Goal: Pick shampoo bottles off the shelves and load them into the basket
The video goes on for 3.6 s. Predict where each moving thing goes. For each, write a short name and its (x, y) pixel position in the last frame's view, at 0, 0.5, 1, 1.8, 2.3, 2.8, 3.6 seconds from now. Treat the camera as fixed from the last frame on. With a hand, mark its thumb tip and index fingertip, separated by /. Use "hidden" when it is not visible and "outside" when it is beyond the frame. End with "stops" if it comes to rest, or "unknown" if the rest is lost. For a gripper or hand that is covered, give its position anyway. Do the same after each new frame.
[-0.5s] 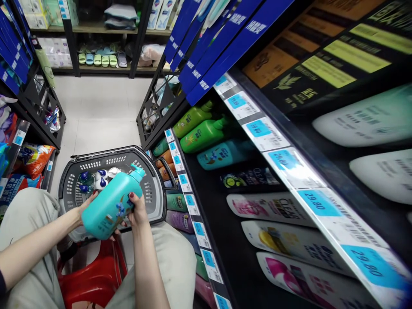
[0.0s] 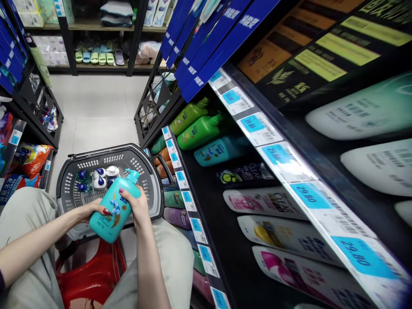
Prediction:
teal pump shampoo bottle: (116, 209) (110, 210) (114, 206) (105, 210) (106, 209) (114, 201) (110, 213)
left hand: (108, 214)/(119, 207) (100, 196)/(118, 216) (109, 209)/(117, 202) (106, 195)/(109, 207) (108, 195)/(109, 206) (111, 216)/(115, 195) (97, 221)/(113, 201)
right hand: (120, 189)/(129, 185) (125, 191)/(125, 186) (129, 191)/(123, 185) unknown

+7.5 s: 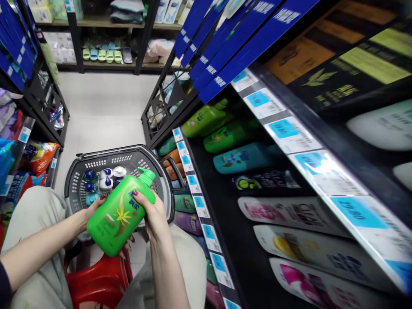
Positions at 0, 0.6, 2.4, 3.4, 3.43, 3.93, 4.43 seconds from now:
bright green pump shampoo bottle: (120, 215) (124, 218) (133, 225) (126, 210) stops
right hand: (133, 192)/(136, 188) (139, 194)/(138, 191) (163, 212)/(135, 182) (138, 195)/(137, 187) (138, 195)/(137, 187) (140, 198)/(137, 191) (141, 199)/(137, 190)

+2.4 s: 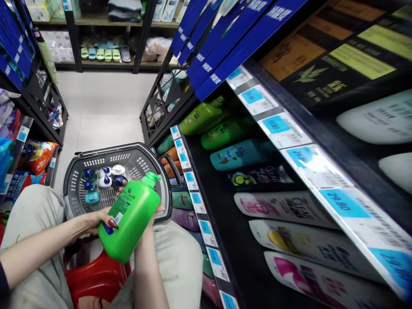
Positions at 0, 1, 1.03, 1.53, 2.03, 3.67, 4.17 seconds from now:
bright green pump shampoo bottle: (130, 218) (123, 205) stops
right hand: (160, 206)/(133, 179) (136, 190)/(135, 183) (136, 190)/(135, 183) (138, 193)/(135, 187) (139, 195)/(135, 187) (134, 187)/(127, 186) (135, 188)/(131, 182)

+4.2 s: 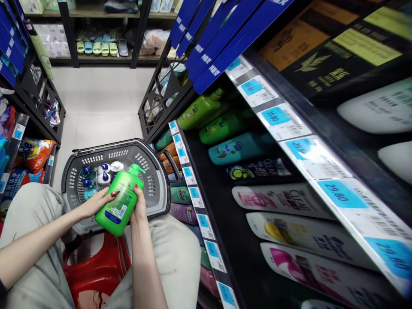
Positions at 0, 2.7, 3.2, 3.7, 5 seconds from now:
bright green pump shampoo bottle: (120, 202) (96, 205) stops
lime green pump shampoo bottle: (198, 111) (198, 111) (199, 109) (205, 130) hidden
right hand: (133, 184)/(129, 178) (192, 127)/(202, 123) (195, 111)/(222, 100) (196, 135)/(226, 126) unknown

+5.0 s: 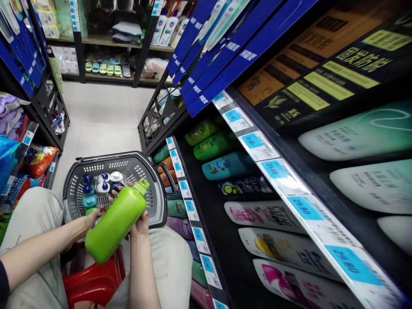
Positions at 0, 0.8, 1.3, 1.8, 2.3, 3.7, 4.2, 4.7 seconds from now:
lime green pump shampoo bottle: hidden (117, 212) (113, 215) (116, 212) (125, 212) (124, 214) (126, 217) (131, 212)

